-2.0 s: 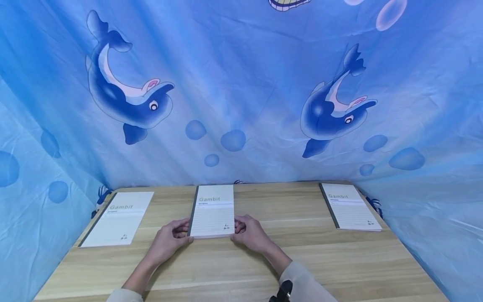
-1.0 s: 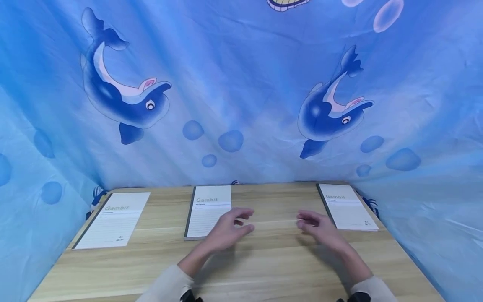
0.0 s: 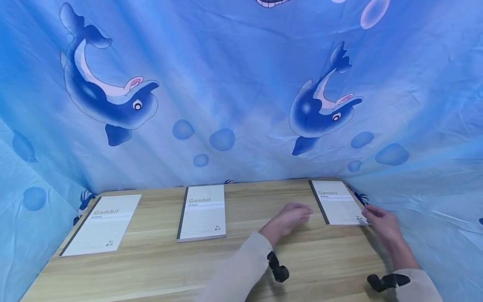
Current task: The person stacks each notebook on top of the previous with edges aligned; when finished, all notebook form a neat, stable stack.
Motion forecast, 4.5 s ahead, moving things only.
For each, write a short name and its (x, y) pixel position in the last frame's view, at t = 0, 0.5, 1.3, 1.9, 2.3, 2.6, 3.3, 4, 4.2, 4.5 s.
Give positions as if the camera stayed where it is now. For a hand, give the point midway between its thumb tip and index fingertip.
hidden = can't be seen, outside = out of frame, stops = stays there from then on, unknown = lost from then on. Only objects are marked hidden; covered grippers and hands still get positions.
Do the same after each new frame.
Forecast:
white Gambit notebook: (338, 201) (337, 201) (333, 203) (329, 200) (326, 197) (319, 197) (280, 190) (236, 193) (224, 195) (214, 197)
left hand: (309, 213) (318, 215) (321, 218) (315, 216) (311, 212) (302, 217) (255, 211) (208, 213) (195, 215) (184, 217)
right hand: (364, 210) (366, 217) (359, 220) (352, 220) (347, 217) (341, 215) (299, 205) (253, 209) (241, 210) (230, 211)

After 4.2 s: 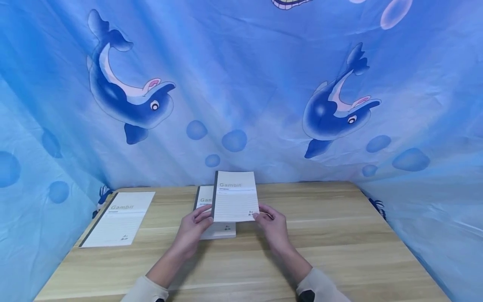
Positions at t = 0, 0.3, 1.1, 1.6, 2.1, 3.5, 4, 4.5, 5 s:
white Gambit notebook: (235, 195) (226, 197) (214, 209) stops
left hand: (206, 214) (196, 216) (185, 226) (185, 229) (186, 230) (186, 230) (185, 230) (148, 213) (96, 219)
right hand: (251, 211) (241, 212) (228, 223) (227, 226) (227, 231) (227, 231) (227, 227) (218, 210) (175, 217)

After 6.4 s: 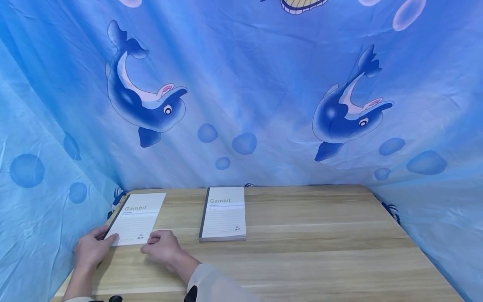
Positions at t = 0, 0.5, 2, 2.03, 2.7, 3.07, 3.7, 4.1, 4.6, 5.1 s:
white Gambit notebook: (135, 218) (135, 219) (138, 213) (139, 212) (152, 205) (164, 199) (196, 198) (214, 202) (223, 208) (223, 211)
left hand: (101, 232) (97, 237) (104, 221) (105, 220) (119, 215) (133, 211) (167, 212) (186, 215) (197, 222) (198, 229)
right hand: (138, 247) (142, 246) (150, 233) (151, 232) (162, 228) (178, 221) (213, 215) (230, 217) (239, 223) (239, 227)

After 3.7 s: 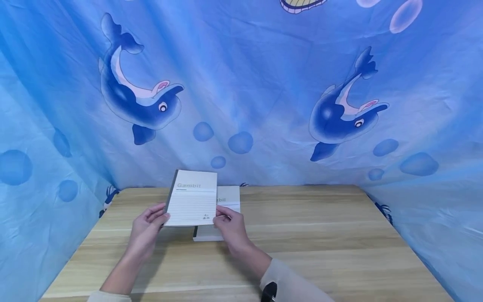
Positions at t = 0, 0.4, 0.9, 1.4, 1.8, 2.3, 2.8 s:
white Gambit notebook: (192, 197) (210, 202) (218, 208) stops
left hand: (161, 211) (181, 215) (192, 221) (193, 229) stops
right hand: (209, 215) (226, 217) (235, 223) (235, 226) (233, 230) stops

